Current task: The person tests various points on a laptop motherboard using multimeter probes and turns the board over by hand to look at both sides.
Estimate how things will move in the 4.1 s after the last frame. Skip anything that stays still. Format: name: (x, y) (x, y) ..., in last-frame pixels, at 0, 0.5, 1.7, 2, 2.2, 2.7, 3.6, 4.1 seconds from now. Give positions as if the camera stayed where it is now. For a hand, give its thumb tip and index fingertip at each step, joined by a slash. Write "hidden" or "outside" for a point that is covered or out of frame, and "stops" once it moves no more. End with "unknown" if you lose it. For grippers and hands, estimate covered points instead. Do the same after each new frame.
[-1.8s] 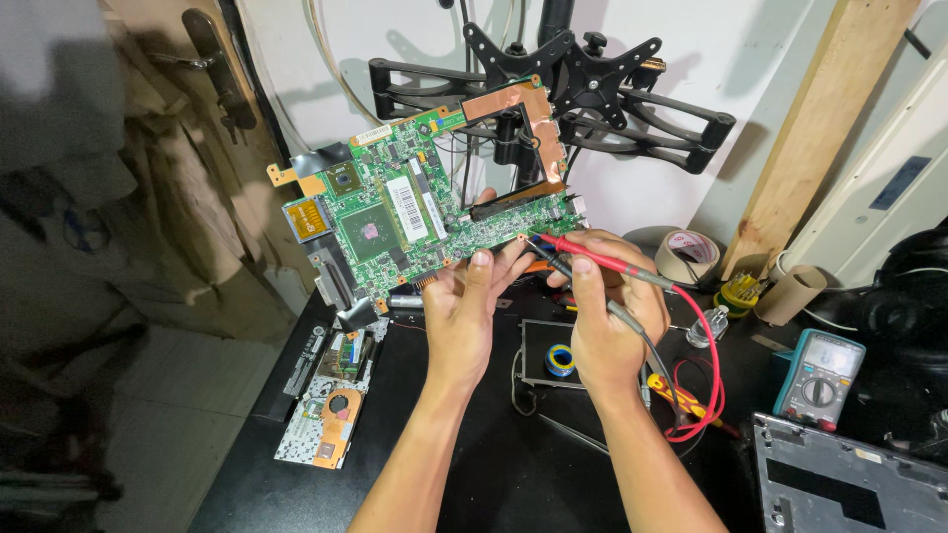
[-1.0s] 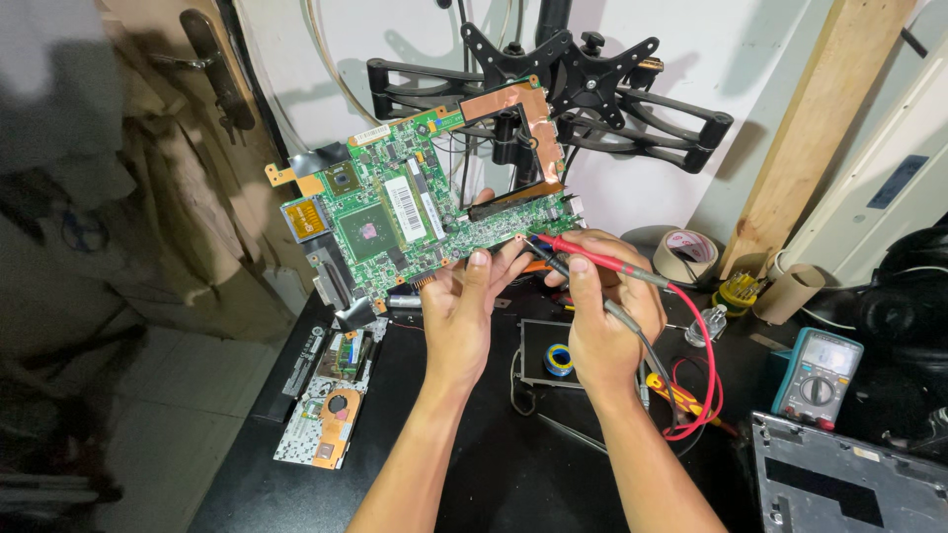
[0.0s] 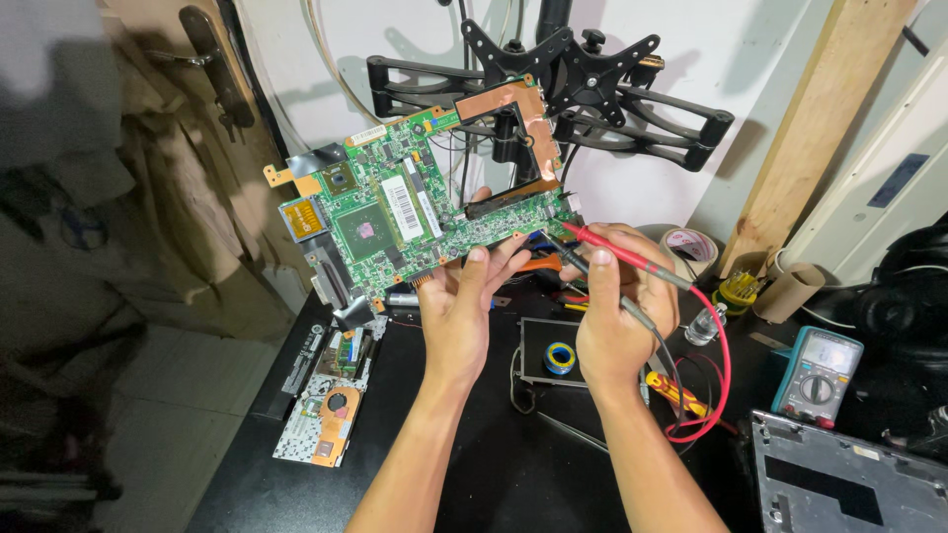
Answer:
green laptop motherboard: (412, 203) (400, 190) (385, 190) stops
left hand: (481, 246)/(474, 204) (457, 240)/(453, 204) (448, 240)/(446, 200) (450, 239)/(452, 203) (452, 241)/(455, 205) (453, 242)/(458, 206) (454, 240)/(458, 207) (450, 242)/(450, 206)
right hand: (602, 250)/(611, 234) (606, 254)/(617, 236) (594, 257)/(602, 241) (591, 258)/(596, 241) (588, 256)/(594, 240) (587, 257)/(587, 239) stops

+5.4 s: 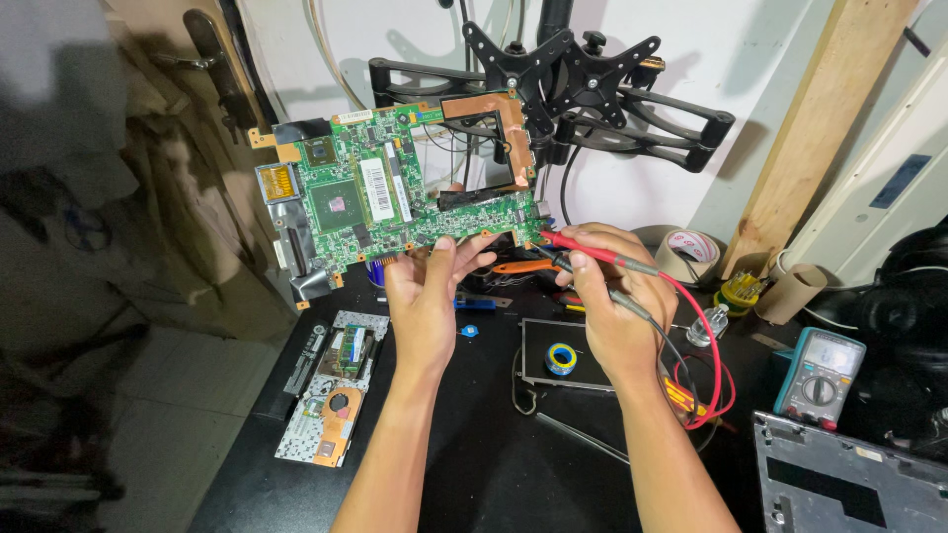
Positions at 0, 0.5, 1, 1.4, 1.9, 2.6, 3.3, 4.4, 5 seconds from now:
left hand: (448, 239)/(454, 207) (445, 238)/(448, 210) (448, 238)/(457, 207) (446, 237)/(456, 208) (445, 235)/(457, 212) (445, 235)/(462, 222) (443, 236)/(452, 234) (440, 236)/(450, 207) (440, 234)/(449, 205)

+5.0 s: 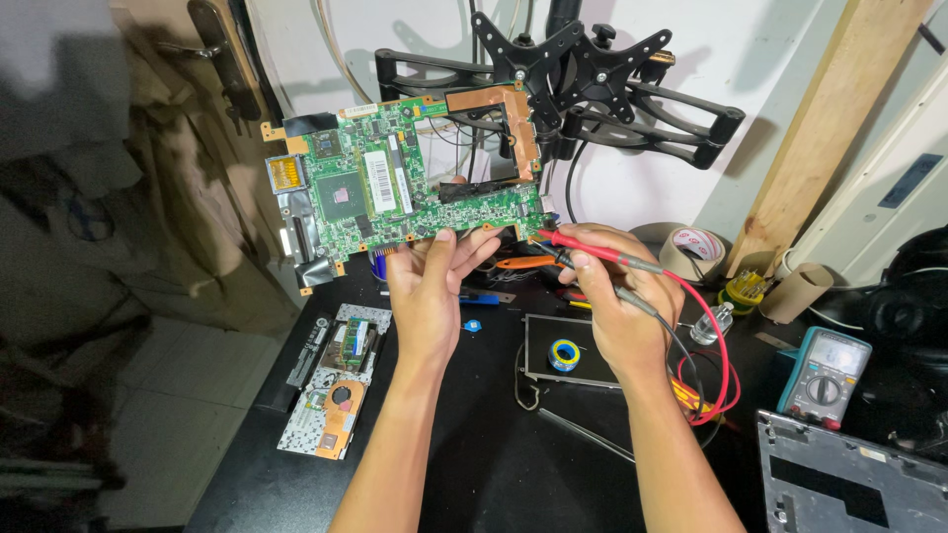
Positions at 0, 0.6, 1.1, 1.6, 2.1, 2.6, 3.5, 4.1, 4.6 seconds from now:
green laptop motherboard: (393, 182) (393, 182) (394, 183) (384, 180) (389, 180) (440, 190) (489, 234) (497, 312) (507, 308)
red and black multimeter probes: (597, 262) (592, 265) (595, 263) (598, 263) (603, 265) (648, 279) (608, 384) hidden hidden
left hand: (448, 227)/(456, 198) (449, 228)/(463, 209) (447, 233)/(452, 199) (440, 227)/(453, 206) (445, 228)/(459, 206) (456, 252)/(462, 215) (482, 291)/(496, 251) (494, 361)/(492, 320) (500, 364)/(495, 321)
right hand: (582, 254)/(582, 234) (575, 259)/(573, 237) (578, 255)/(576, 238) (582, 256)/(584, 239) (589, 253)/(594, 237) (664, 232)/(637, 225) (584, 391)/(605, 381) (587, 363)/(555, 355) (555, 380)/(547, 364)

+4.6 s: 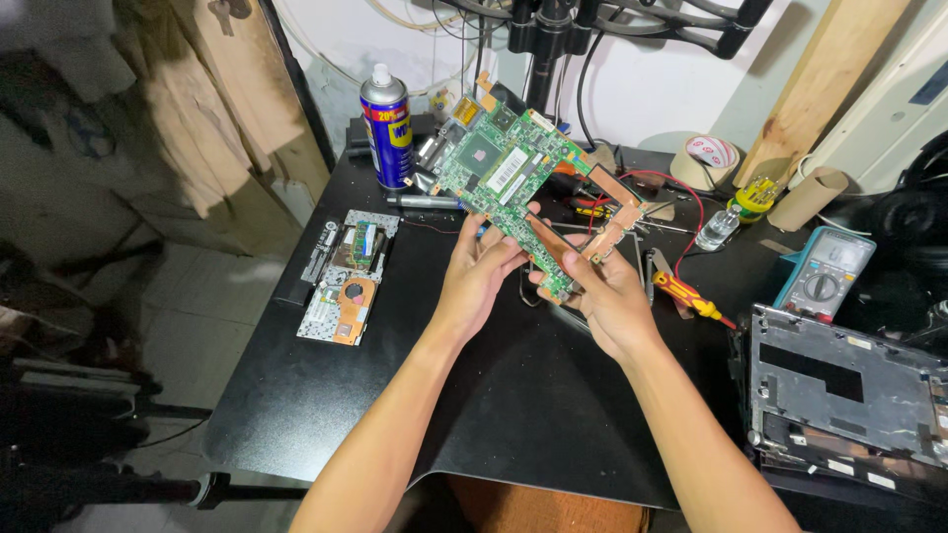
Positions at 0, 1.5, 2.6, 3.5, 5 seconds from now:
green laptop motherboard: (521, 184) (546, 192) (553, 181) (524, 191) (517, 190)
left hand: (515, 237)/(510, 198) (531, 258)/(524, 213) (525, 253)/(521, 221) (492, 226)/(496, 248) (496, 235)/(514, 222)
right hand: (569, 254)/(561, 241) (543, 279)/(537, 256) (545, 276)/(531, 249) (531, 287)/(514, 260) (575, 256)/(563, 244)

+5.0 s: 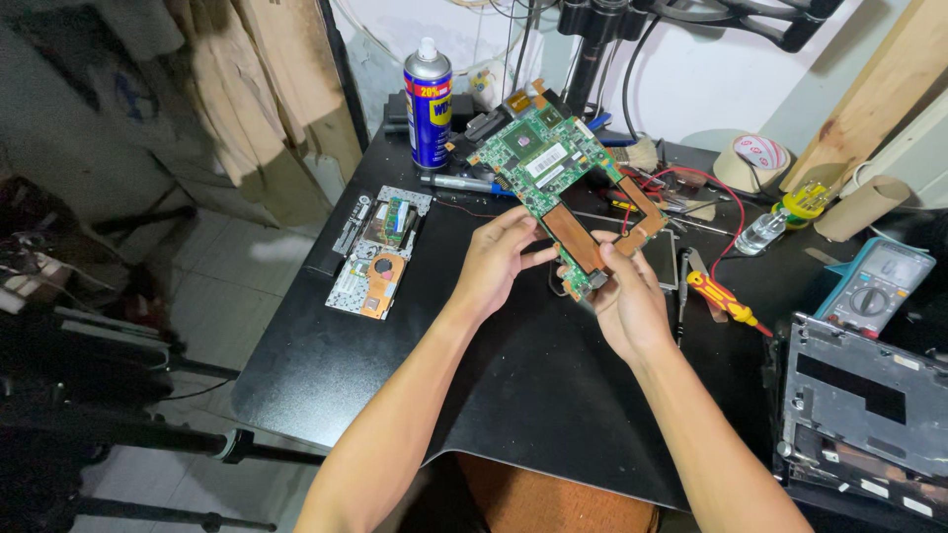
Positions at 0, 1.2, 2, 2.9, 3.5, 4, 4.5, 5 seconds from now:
green laptop motherboard: (555, 176) (547, 189) (533, 197) (556, 195) (556, 191) (551, 186) (565, 208) (560, 213)
left hand: (531, 220)/(549, 209) (553, 239)/(558, 234) (561, 239)/(562, 225) (572, 245)/(589, 231) (572, 249)/(587, 225) (555, 244)/(572, 212) (531, 256)/(561, 235) (528, 255)/(556, 232)
right hand: (610, 248)/(598, 235) (588, 261)/(593, 247) (585, 259)/(585, 247) (627, 239)/(604, 248) (631, 240)/(612, 249) (658, 235)/(616, 231) (670, 243)/(656, 226) (657, 261)/(640, 243)

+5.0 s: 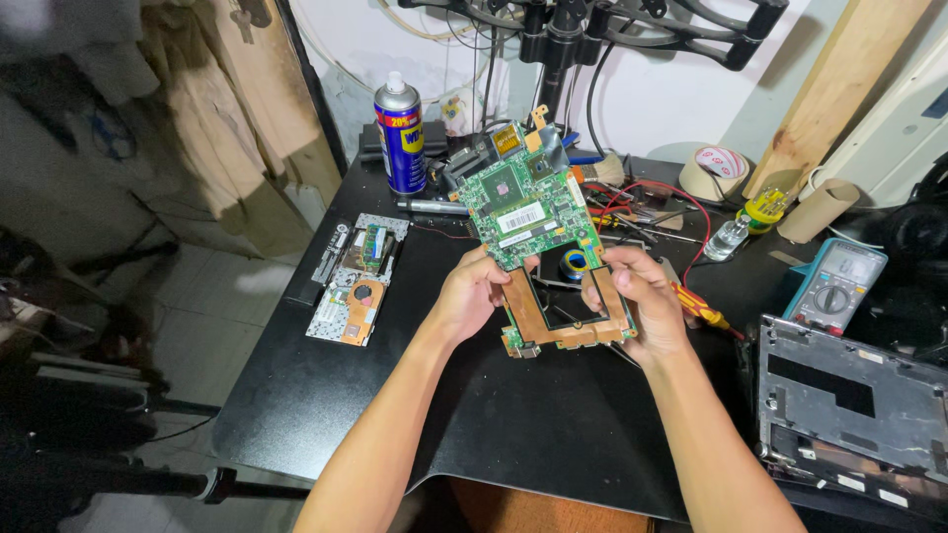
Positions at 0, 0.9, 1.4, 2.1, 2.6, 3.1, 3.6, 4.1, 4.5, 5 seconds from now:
green laptop motherboard: (527, 232) (557, 237) (568, 232) (552, 255) (539, 262) (537, 265) (613, 215) (550, 226) (548, 236) (532, 250)
left hand: (500, 275)/(526, 251) (517, 280)/(532, 249) (519, 272)/(530, 235) (469, 222)/(451, 190) (442, 209)/(443, 208) (441, 209)/(439, 217) (533, 263)/(531, 215) (522, 255)/(544, 245) (498, 239)/(531, 233) (479, 228)/(510, 228)
right hand: (622, 273)/(606, 257) (619, 253)/(613, 244) (627, 251)/(623, 237) (617, 256)/(605, 244) (605, 258)/(591, 247) (602, 261)/(590, 250) (626, 258)/(636, 242) (519, 314)/(533, 280) (580, 278)/(593, 265) (566, 274)/(577, 237)

